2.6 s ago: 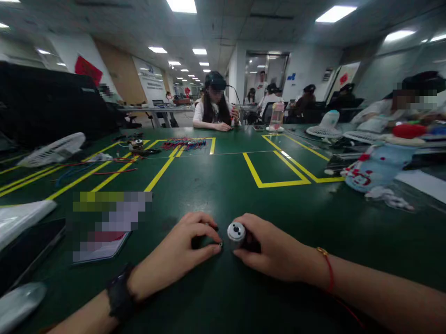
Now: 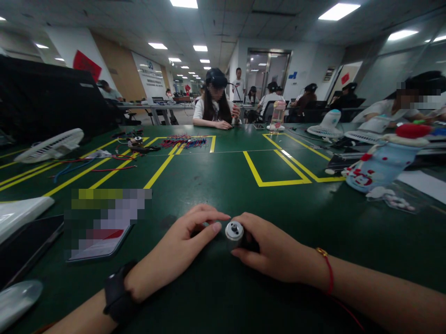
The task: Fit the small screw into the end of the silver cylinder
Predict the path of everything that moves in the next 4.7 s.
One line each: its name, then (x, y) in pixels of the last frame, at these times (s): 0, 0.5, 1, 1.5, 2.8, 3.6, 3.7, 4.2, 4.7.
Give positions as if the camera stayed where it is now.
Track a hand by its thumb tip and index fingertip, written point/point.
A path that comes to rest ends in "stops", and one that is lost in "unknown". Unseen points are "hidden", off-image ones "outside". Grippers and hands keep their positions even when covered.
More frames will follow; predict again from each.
small dark metal screw: (234, 227) (234, 226) (219, 230) (221, 241) (219, 242) (232, 224) stops
left hand: (220, 223)/(233, 221) (231, 225)/(239, 227) (216, 231)/(220, 230) (217, 241)/(223, 241) (218, 250)/(221, 241) (228, 225)/(239, 221) (228, 225)/(240, 220) (226, 221)/(237, 219) (209, 211)/(215, 215)

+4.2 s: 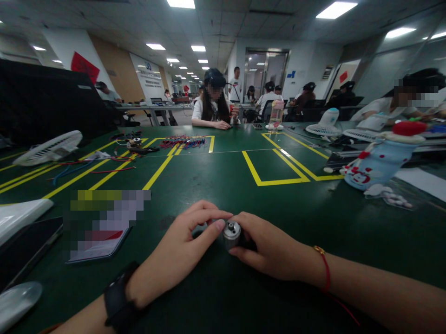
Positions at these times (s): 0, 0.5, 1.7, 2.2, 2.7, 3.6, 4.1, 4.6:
small dark metal screw: (231, 225) (231, 227) (231, 225) (227, 218) (220, 241) stops
left hand: (224, 221)/(235, 219) (207, 211)/(214, 215) (225, 227)/(236, 224) (224, 219)/(230, 221) (218, 242)/(225, 243) (200, 211)/(209, 209) (206, 226)/(214, 229) (218, 245)/(221, 244)

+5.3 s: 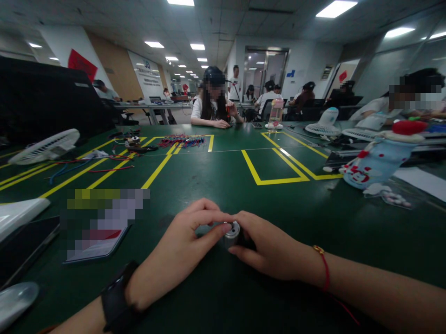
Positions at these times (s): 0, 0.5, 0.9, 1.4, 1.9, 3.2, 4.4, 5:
small dark metal screw: (231, 225) (230, 225) (230, 225) (230, 225) (231, 225) (212, 243) (214, 235) (229, 222)
left hand: (227, 224)/(238, 220) (211, 214)/(217, 213) (207, 213)/(213, 214) (211, 217)/(219, 213) (230, 224)/(235, 226) (204, 215)/(212, 215) (214, 237)/(215, 238) (222, 223)/(233, 222)

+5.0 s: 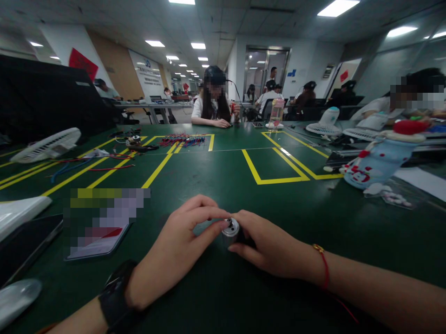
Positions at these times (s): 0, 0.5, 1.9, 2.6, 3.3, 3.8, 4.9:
small dark metal screw: (229, 221) (229, 224) (230, 224) (230, 223) (221, 220) (218, 241) (216, 243)
left hand: (222, 222)/(233, 221) (222, 223)/(233, 224) (207, 219)/(216, 218) (222, 224)/(233, 223) (217, 219)/(224, 221) (218, 242)/(224, 243) (200, 223)/(212, 219)

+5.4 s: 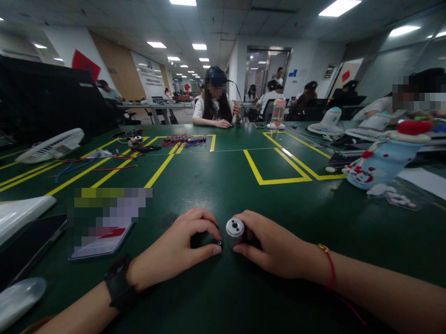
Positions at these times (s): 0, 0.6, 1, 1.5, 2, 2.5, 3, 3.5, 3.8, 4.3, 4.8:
small dark metal screw: (220, 243) (232, 222) (232, 224) (232, 224) (232, 224) (232, 224) (232, 224) (232, 224) (233, 224) (221, 218) (220, 239)
left hand: (220, 247)/(221, 244) (226, 221)/(236, 220) (227, 224)/(241, 218) (216, 225)/(232, 224) (206, 210)/(213, 210) (207, 214)/(214, 214) (209, 218)/(218, 217) (216, 216)/(225, 213) (231, 223)/(238, 226) (218, 216)/(224, 217) (219, 239)/(224, 243)

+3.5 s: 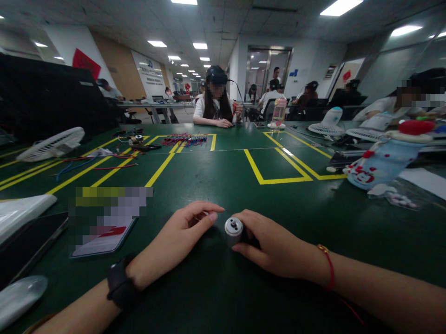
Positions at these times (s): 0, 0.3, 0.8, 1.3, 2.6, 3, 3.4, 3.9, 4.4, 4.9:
small dark metal screw: (233, 223) (234, 223) (222, 217) (221, 239) (218, 241) (218, 241) (221, 241) (232, 221) stops
left hand: (216, 215)/(225, 212) (232, 222)/(239, 225) (218, 215)/(225, 217) (220, 238)/(224, 242) (204, 214)/(212, 214) (206, 227)/(214, 224) (220, 243)/(222, 241) (227, 221)/(239, 219) (229, 222)/(239, 216) (210, 213)/(216, 211)

